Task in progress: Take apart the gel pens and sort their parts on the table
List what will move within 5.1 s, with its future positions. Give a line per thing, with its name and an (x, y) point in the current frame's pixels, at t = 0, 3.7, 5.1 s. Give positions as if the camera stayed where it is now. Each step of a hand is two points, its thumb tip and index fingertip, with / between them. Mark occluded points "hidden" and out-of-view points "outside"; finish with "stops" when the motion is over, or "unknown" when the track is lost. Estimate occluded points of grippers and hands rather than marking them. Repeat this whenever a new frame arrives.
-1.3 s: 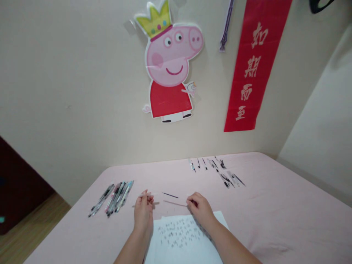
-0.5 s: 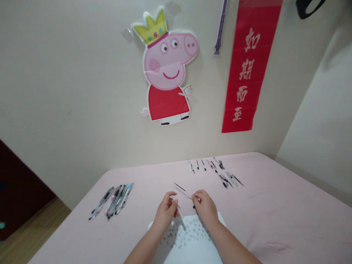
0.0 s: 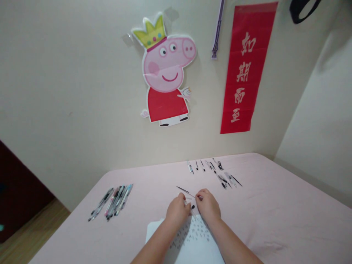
black ink refill with end plug: (188, 193) hidden (213, 178)
right hand: (198, 196)/(196, 198) (214, 182)/(209, 175) (182, 212)/(174, 206)

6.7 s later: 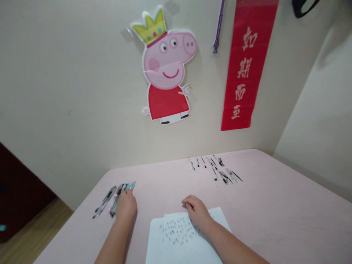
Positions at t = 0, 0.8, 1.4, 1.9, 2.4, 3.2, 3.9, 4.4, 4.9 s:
gray translucent gel pen barrel: (125, 191) (184, 197) (183, 199) (184, 197) (184, 198) (184, 197) (183, 199) (183, 199) (187, 193)
left hand: (131, 196)/(132, 194) (176, 204)/(177, 199) (179, 205)/(181, 206) (179, 203)/(181, 205) (179, 202)/(181, 206) (178, 202)/(180, 203) (177, 202)/(178, 202) (176, 202)/(178, 202) (173, 199)/(175, 201)

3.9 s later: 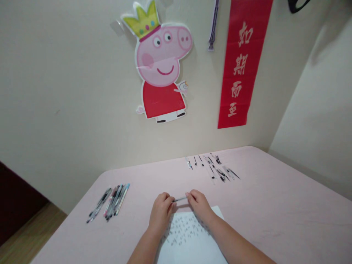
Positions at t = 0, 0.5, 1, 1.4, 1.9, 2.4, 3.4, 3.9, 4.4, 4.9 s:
gray translucent gel pen barrel: (181, 199) (180, 199) (185, 193) (189, 189) (183, 195) (187, 191) (186, 193) stops
black ink refill: hidden hidden hidden (183, 190) (176, 197) (175, 197) (175, 199) (175, 200) stops
left hand: (175, 202)/(176, 203) (174, 202)/(176, 202) (171, 200)/(173, 201) (169, 200)/(170, 199) (170, 202)/(173, 201) (169, 202)/(172, 203) (169, 204)/(172, 205) (170, 203)/(174, 202) (169, 199)/(172, 199) (168, 196)/(170, 199)

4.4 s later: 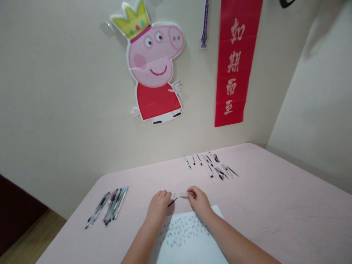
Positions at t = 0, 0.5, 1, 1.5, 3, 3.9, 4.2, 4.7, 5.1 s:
black ink refill: (173, 202) (173, 202) (173, 202) (173, 202) (177, 204) (188, 193) (185, 195) (185, 195) hidden
clear pen cap with black clip: (171, 196) (173, 198) (173, 198) (173, 198) (173, 198) (173, 198) (173, 198) (179, 198) hidden
left hand: (168, 201)/(170, 200) (167, 197)/(168, 200) (163, 198)/(165, 199) (163, 199)/(164, 200) (171, 207)/(173, 209) (160, 203)/(160, 196) (164, 202)/(168, 200) (175, 198)/(177, 196) (172, 223)/(175, 208)
right hand: (188, 194)/(187, 194) (188, 195)/(186, 194) (188, 195)/(186, 194) (189, 195)/(187, 195) (186, 202)/(184, 199) (189, 199)/(185, 191) (187, 199)/(185, 197) (183, 203)/(183, 191) (178, 202)/(176, 190)

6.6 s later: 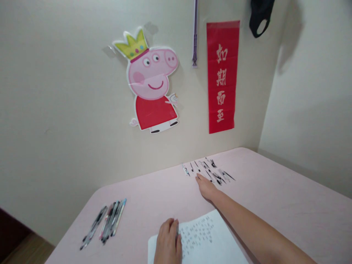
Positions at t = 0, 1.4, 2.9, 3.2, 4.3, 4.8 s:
white gel pen: (120, 216) (120, 216) (120, 216) (125, 209) (128, 208) (165, 203)
light blue pen cap: (124, 202) (124, 202) (124, 202) (129, 200) (131, 199) (174, 194)
bunch of gel pens: (105, 222) (105, 222) (108, 216) (115, 213) (113, 211) (114, 215)
left hand: (176, 235)/(178, 222) (176, 238)/(179, 224) (115, 213)/(104, 216) (125, 210)/(113, 206) (127, 213)/(124, 215) (160, 207)/(162, 209)
right hand: (202, 184)/(196, 177) (182, 213)/(179, 213) (183, 216)/(177, 217) (183, 217)/(177, 217) (183, 216)/(176, 218) (183, 203)/(179, 199)

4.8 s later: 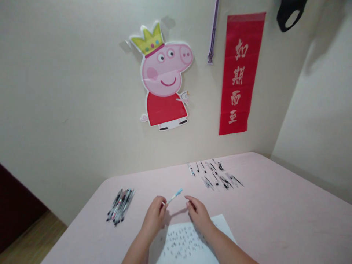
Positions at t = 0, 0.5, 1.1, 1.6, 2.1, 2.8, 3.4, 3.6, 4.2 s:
white gel pen: (169, 201) (174, 209) (169, 217) (167, 218) (164, 218) (168, 217) (169, 217) stops
light blue pen cap: (179, 192) (184, 205) (180, 212) (181, 211) (184, 204) (187, 205) (185, 204) stops
left hand: (165, 204)/(166, 206) (174, 214)/(177, 211) (176, 217)/(180, 217) (175, 218)/(178, 217) (175, 215)/(177, 210) (175, 216)/(180, 216) stops
right hand: (188, 203)/(184, 198) (185, 203)/(184, 204) (182, 209)/(181, 212) (183, 214)/(179, 212) (186, 202)/(184, 204) (186, 207)/(182, 205) (182, 212)/(180, 219) stops

